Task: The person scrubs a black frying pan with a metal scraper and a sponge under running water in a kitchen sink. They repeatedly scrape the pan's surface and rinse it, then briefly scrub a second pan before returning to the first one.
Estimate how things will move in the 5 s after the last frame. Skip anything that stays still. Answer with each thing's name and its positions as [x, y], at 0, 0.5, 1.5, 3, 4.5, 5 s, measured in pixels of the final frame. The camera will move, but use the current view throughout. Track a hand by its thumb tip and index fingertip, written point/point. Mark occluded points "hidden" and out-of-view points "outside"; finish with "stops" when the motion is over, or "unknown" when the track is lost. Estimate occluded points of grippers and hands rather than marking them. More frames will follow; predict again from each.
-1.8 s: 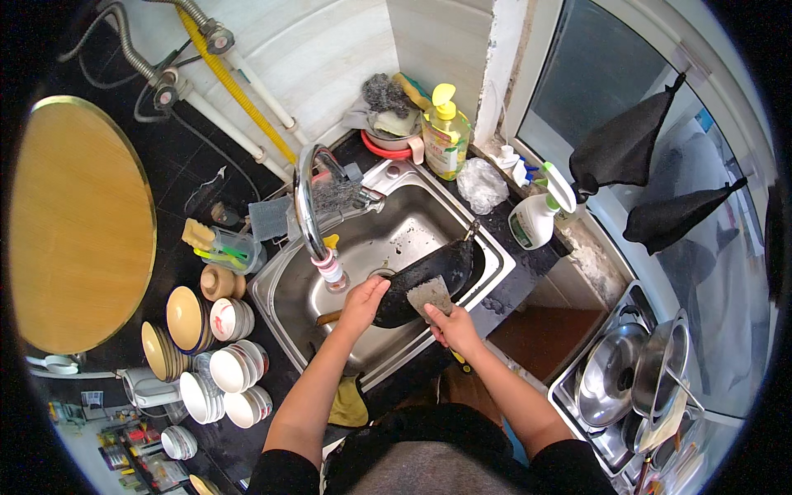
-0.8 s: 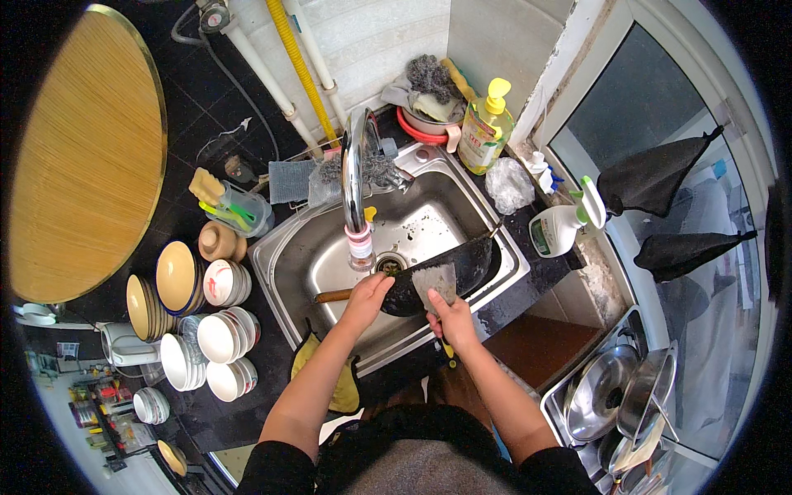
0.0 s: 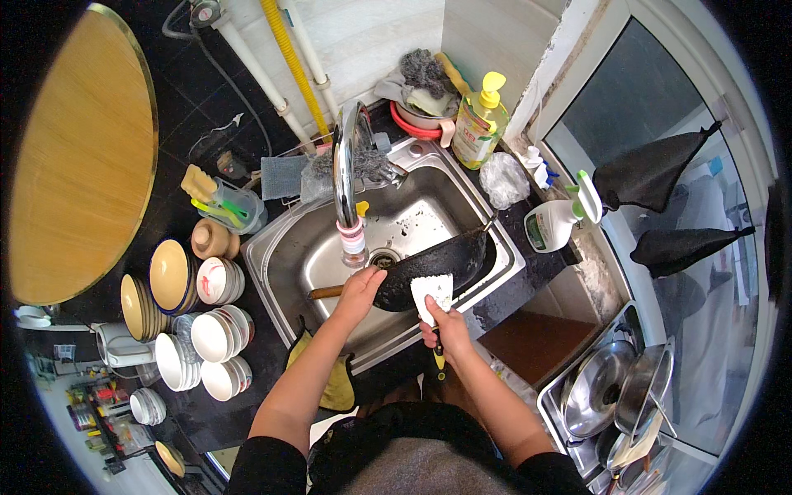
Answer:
black pan with wooden handle: [429, 271] [428, 270] [447, 257] [439, 257] [428, 258] [418, 260]
metal scraper with black and yellow handle: [434, 317] [452, 297] [465, 294] [478, 278] [519, 274] [530, 239]
left hand: [384, 272]/[376, 282] [381, 274]/[374, 282] [442, 295]/[437, 282] [459, 283]/[449, 282] [459, 297]/[449, 291] [462, 297]/[451, 299]
right hand: [428, 299]/[425, 312] [445, 271]/[442, 287] [459, 299]/[472, 279] [476, 280]/[476, 270] [512, 281]/[513, 269] [515, 258]/[511, 241]

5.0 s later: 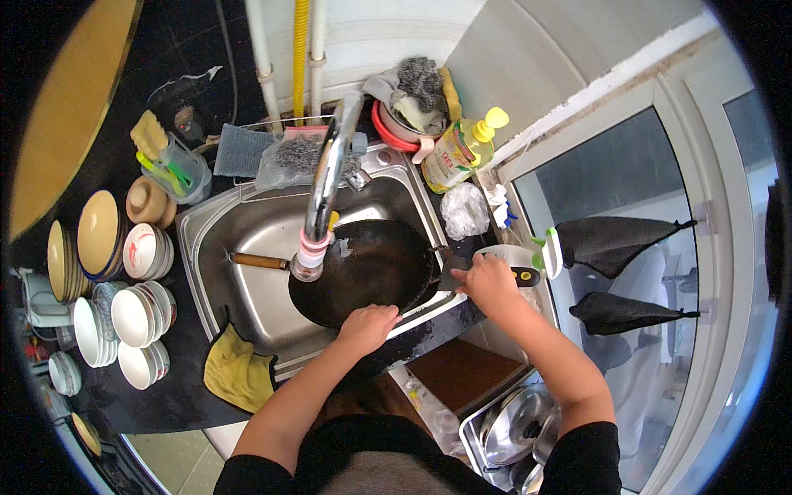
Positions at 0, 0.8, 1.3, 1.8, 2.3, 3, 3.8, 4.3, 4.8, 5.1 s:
metal scraper with black and yellow handle: [480, 276] [478, 262] [473, 269] [472, 280] [482, 274] [480, 270] [473, 260] stops
right hand: [461, 292]/[460, 274] [461, 287]/[461, 273] [458, 287]/[459, 279] [455, 293]/[449, 275] [465, 290]/[454, 271] [462, 284]/[464, 269] [459, 280]/[454, 261] [451, 282]/[450, 265] [452, 277]/[455, 262] [458, 277]/[463, 264]

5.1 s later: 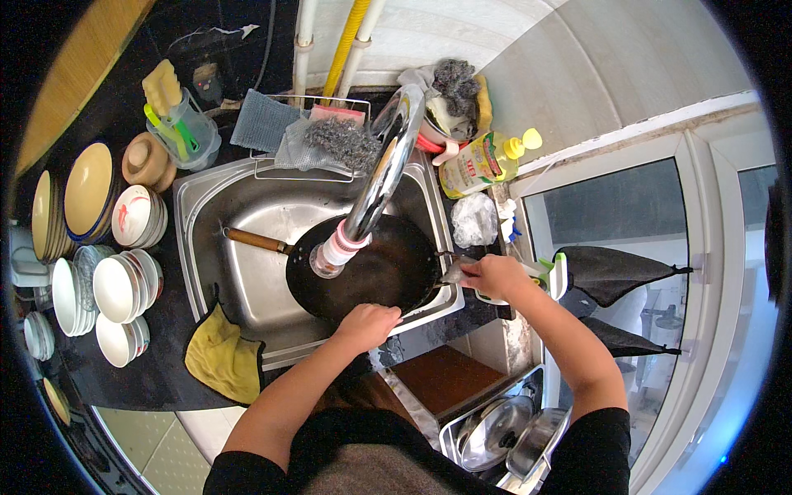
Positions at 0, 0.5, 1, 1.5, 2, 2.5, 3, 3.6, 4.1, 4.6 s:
metal scraper with black and yellow handle: [475, 272] [475, 273] [474, 271] [472, 264] [483, 268] [478, 289] [474, 303] [490, 299] [451, 316] [428, 314]
right hand: [462, 285]/[467, 273] [449, 297]/[452, 282] [452, 300]/[461, 283] [455, 281]/[455, 278] [473, 283]/[461, 278] [465, 295]/[451, 280] [461, 302]/[442, 285] [482, 314]/[486, 279] [439, 324]/[453, 303] [414, 320]/[434, 305]

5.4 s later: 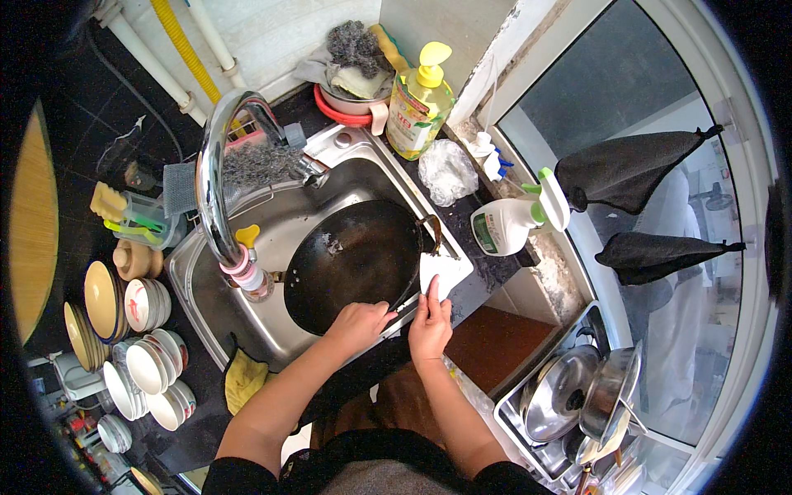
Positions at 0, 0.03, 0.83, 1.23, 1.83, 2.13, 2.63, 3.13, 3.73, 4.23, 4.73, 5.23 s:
metal scraper with black and yellow handle: [438, 288] [439, 288] [439, 304] [433, 300] [441, 305] [439, 302] [466, 278] [460, 292] [460, 273] [459, 286] [451, 275] [485, 263]
right hand: [424, 299]/[437, 276] [426, 299]/[438, 276] [429, 305]/[446, 296] [430, 288]/[427, 295] [439, 290]/[438, 299] [436, 288]/[435, 296] [456, 271]/[470, 253] [452, 278]/[453, 278] [453, 263]/[453, 261] [450, 270]/[450, 264] [443, 264]/[444, 262] [473, 263]/[478, 246]

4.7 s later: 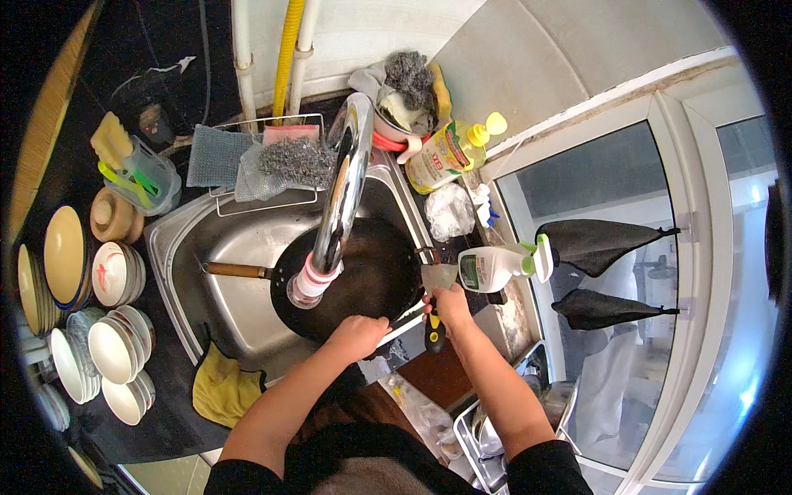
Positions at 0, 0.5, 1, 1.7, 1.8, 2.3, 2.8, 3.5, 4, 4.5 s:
metal scraper with black and yellow handle: [437, 301] [467, 295] [454, 303] [452, 297] [455, 300] [449, 290] [447, 290] [455, 309] [448, 287] [447, 278]
right hand: [432, 290]/[432, 288] [458, 294]/[463, 279] [453, 317]/[449, 300] [449, 310]/[445, 298] [450, 311]/[447, 303] [441, 296]/[449, 308] [437, 294]/[441, 303] [448, 318]/[449, 301] [440, 293]/[446, 302] [442, 291]/[445, 287]

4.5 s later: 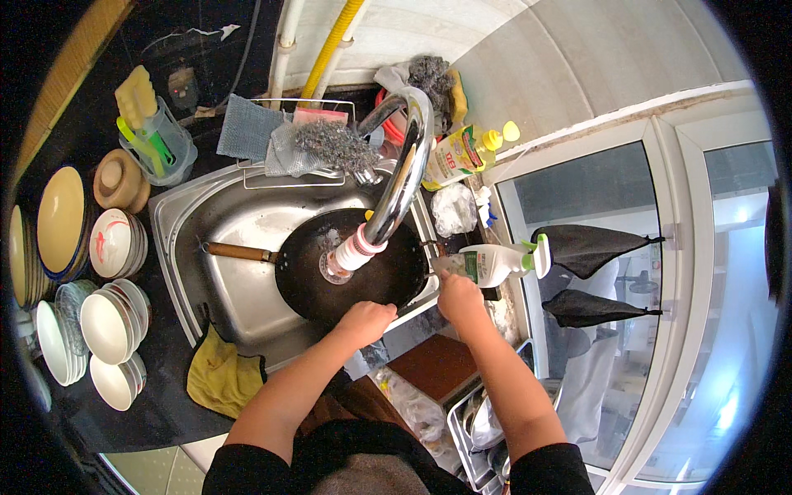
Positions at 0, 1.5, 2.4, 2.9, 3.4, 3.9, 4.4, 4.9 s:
metal scraper with black and yellow handle: [450, 272] [449, 254] [462, 267] [458, 257] [456, 253] [464, 262] [457, 254] [460, 261]
right hand: [445, 284]/[447, 281] [447, 263]/[446, 265] [460, 281]/[455, 276] [451, 269]/[451, 268] [466, 276]/[460, 269] [459, 271]/[456, 269] [460, 273]/[458, 264] [468, 279]/[463, 273]

